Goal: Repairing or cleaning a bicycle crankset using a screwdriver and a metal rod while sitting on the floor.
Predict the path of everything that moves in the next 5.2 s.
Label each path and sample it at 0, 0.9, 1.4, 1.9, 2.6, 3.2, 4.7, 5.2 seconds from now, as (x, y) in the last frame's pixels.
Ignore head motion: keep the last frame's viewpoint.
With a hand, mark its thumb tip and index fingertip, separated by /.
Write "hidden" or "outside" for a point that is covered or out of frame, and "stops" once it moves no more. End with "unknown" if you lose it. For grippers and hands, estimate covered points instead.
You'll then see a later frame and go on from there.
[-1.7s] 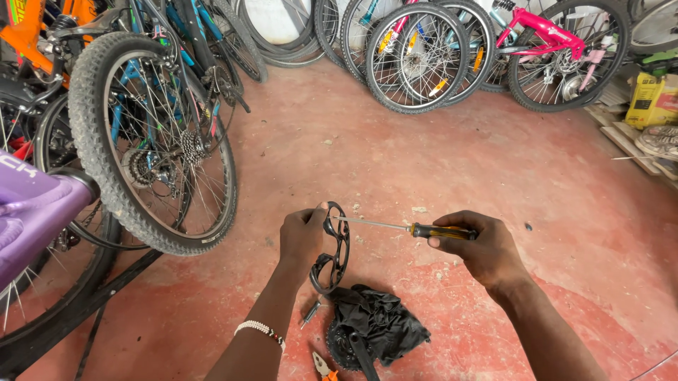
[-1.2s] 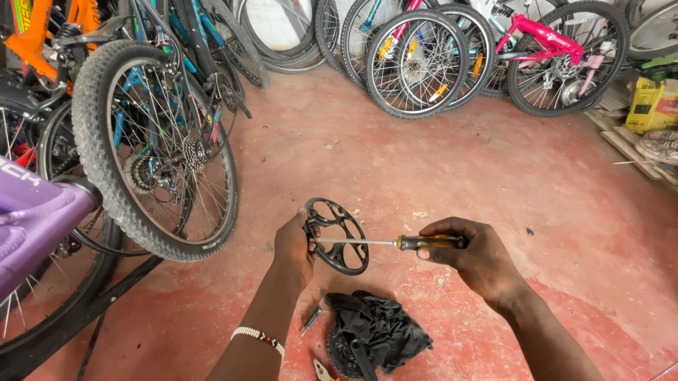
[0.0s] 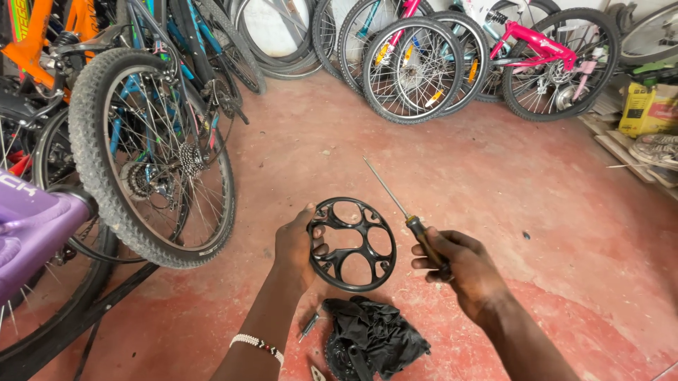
black plastic chainring guard: (352, 244) (353, 221) (342, 233) (305, 224) (323, 244) (331, 245) (321, 234) (329, 232)
black and yellow screwdriver handle: (428, 244) (412, 251) (403, 245) (411, 259) (364, 293) (362, 300) (363, 281) (368, 280)
metal screwdriver shaft rod: (386, 187) (430, 186) (419, 189) (404, 205) (427, 202) (426, 207) (472, 197) (467, 202)
left hand: (308, 205)/(316, 217) (378, 235)/(388, 235) (386, 230)/(394, 223) (353, 224)/(362, 201) (370, 225)/(379, 248) (378, 231)/(378, 255) (376, 237)/(382, 240) (381, 239)/(386, 235)
right hand: (436, 231)/(420, 241) (402, 238)/(396, 245) (396, 242)/(384, 256) (391, 252)/(384, 248) (385, 239)/(376, 256) (389, 241)/(390, 242) (404, 220)/(398, 221) (409, 216)/(402, 216)

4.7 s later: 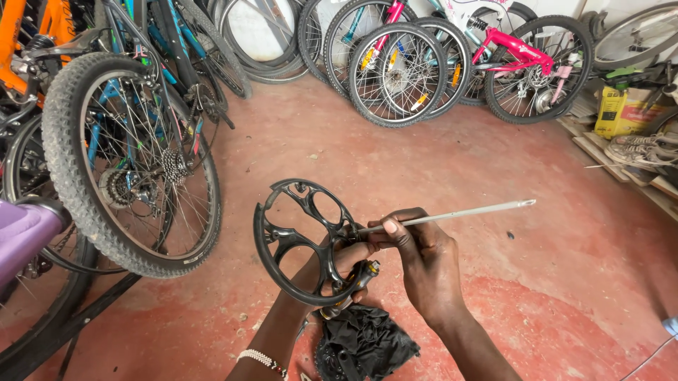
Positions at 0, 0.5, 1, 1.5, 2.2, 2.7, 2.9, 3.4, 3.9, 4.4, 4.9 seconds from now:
black plastic chainring guard: (307, 241) (316, 239) (321, 246) (308, 313) (300, 291) (337, 248) (341, 252) (353, 210) (337, 191) (352, 193) (350, 193)
black and yellow screwdriver handle: (351, 289) (356, 287) (332, 313) (323, 377) (328, 344) (351, 325) (359, 336) (356, 303) (363, 267) (376, 270) (377, 270)
metal screwdriver shaft rod: (445, 216) (440, 222) (400, 263) (334, 326) (304, 380) (304, 380) (304, 380) (304, 380) hidden hidden hidden
black cloth rag: (368, 341) (368, 341) (368, 341) (368, 341) (354, 326) outside outside (430, 319) (371, 226) (363, 219) (361, 232)
left hand: (362, 244)/(369, 247) (368, 245)/(373, 241) (355, 266)/(358, 271) (335, 323)/(336, 347) (348, 310)/(345, 311) (389, 269)/(379, 287) (395, 269)/(391, 285) (363, 217)/(392, 231) (358, 228)/(365, 211) (366, 235)/(373, 237) (369, 239)/(377, 215)
right hand: (389, 226)/(384, 227) (395, 222)/(387, 223) (389, 249)/(389, 266) (343, 343)/(338, 353) (369, 311)/(378, 321) (384, 260)/(386, 254) (390, 249)/(398, 242) (410, 215)/(414, 206) (384, 214)/(390, 190) (395, 204)/(407, 194) (391, 204)/(393, 197)

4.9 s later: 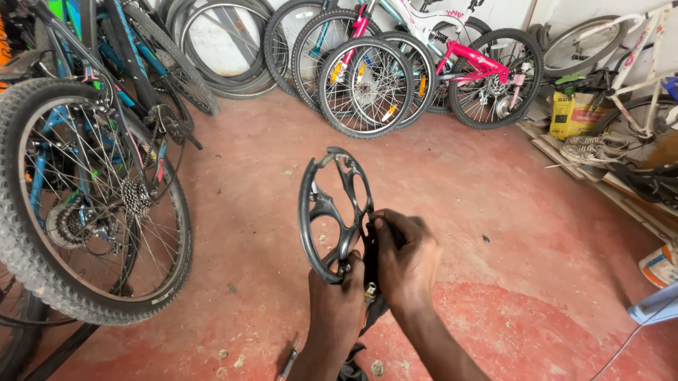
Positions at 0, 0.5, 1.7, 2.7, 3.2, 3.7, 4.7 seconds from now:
black plastic chainring guard: (336, 215) (330, 213) (355, 218) (344, 220) (340, 221) (356, 225) (349, 230)
black and yellow screwdriver handle: (370, 295) hidden (368, 299) (365, 302) (357, 300) (364, 308) (354, 311)
black cloth rag: (372, 302) (363, 306) (379, 303) (370, 317) (361, 323) (372, 321) (363, 329)
left hand: (358, 262)/(365, 236) (351, 257)/(356, 246) (358, 270)/(360, 280) (358, 273)/(369, 270) (346, 272)/(358, 251) (356, 280)/(354, 293) (351, 278)/(355, 287)
right hand: (379, 224)/(380, 216) (369, 234)/(371, 231) (387, 224)/(389, 227) (397, 213)/(405, 213) (371, 239)/(370, 233) (377, 236)/(376, 248) (379, 254)/(374, 245)

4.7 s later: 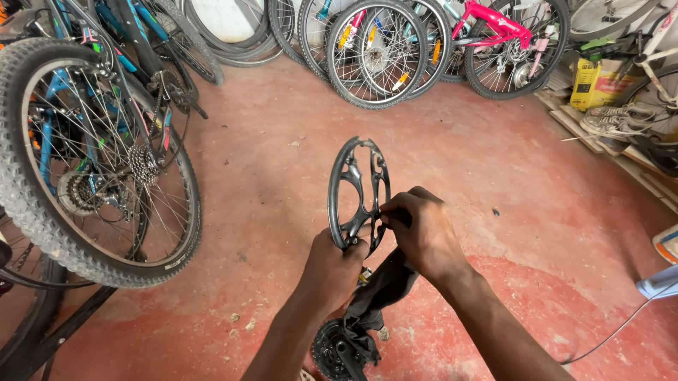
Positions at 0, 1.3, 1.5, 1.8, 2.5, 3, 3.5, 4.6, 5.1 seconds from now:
black plastic chainring guard: (359, 197) (347, 187) (337, 178) (347, 182) (337, 182) (355, 189) (348, 191) (363, 187) (345, 194)
black and yellow screwdriver handle: (363, 278) (362, 274) (358, 265) (366, 263) (362, 264) (365, 270) (364, 270) (354, 281) (358, 281)
black cloth rag: (381, 291) (382, 283) (375, 284) (370, 284) (370, 278) (371, 295) (379, 274) (379, 270) (375, 277)
left hand: (360, 245)/(364, 255) (356, 240)/(369, 219) (350, 229)/(353, 243) (356, 229)/(360, 239) (352, 232)/(362, 209) (356, 244)/(360, 251) (353, 245)/(367, 223) (383, 239)/(365, 214) (351, 251)/(352, 262)
right hand: (389, 222)/(384, 213) (398, 197)/(397, 198) (378, 213)/(378, 213) (374, 214)/(375, 209) (381, 206)/(378, 207) (381, 220)/(378, 211) (385, 214)/(383, 216) (402, 211)/(392, 222) (391, 204)/(387, 201)

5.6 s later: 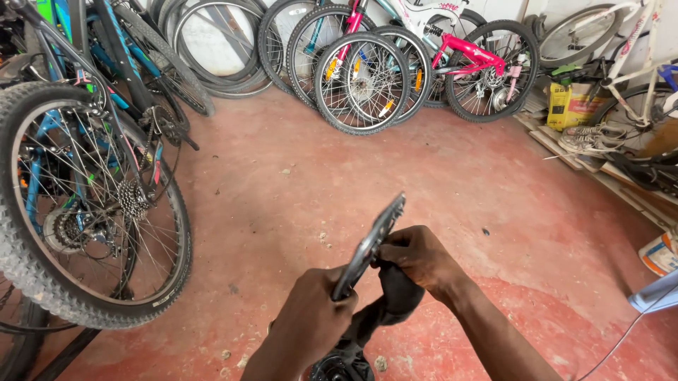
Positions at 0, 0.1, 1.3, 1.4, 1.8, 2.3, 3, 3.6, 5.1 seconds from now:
black plastic chainring guard: (369, 246) (362, 237) (362, 230) (364, 235) (357, 222) (348, 216) (352, 227) (357, 242) (330, 222)
black and yellow screwdriver handle: hidden hidden (358, 312) (357, 312) (357, 312) (357, 304) (360, 314) (365, 323) (336, 310)
black cloth rag: (390, 302) (384, 309) (381, 295) (376, 294) (374, 322) (387, 285) (386, 288) (381, 302) (355, 335)
left hand: (346, 299)/(342, 307) (349, 296)/(343, 308) (352, 288)/(353, 304) (352, 286)/(354, 292) (353, 284)/(355, 294) (350, 274)/(352, 283) (355, 284)/(356, 294) (357, 293)/(360, 306) (342, 270)/(352, 274)
right hand: (379, 253)/(374, 263) (380, 250)/(380, 257) (378, 237)/(370, 244) (383, 248)/(381, 248) (381, 228)/(386, 252) (413, 220)/(405, 233) (388, 221)/(396, 211) (382, 234)/(384, 225) (340, 266)/(331, 255)

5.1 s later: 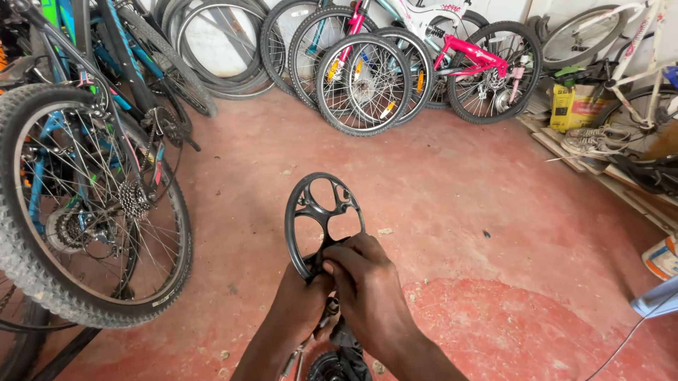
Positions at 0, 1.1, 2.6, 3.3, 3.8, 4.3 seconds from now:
black plastic chainring guard: (324, 225) (344, 238) (312, 255) (343, 322) outside (335, 354)
black and yellow screwdriver handle: (328, 313) (340, 326) (323, 326) outside outside outside
black cloth rag: (345, 339) (368, 304) (370, 346) (383, 335) stops
black bicycle crankset: (333, 370) (333, 370) (333, 370) (333, 370) outside (340, 366)
left hand: (336, 274)/(345, 277) (344, 296)/(365, 264) (323, 281)/(328, 300) (354, 305)/(334, 323) outside (300, 372)/outside
right hand: (333, 269)/(324, 259) (391, 223)/(386, 214) (366, 282)/(366, 271) (345, 330)/(355, 335) outside (352, 368)/outside

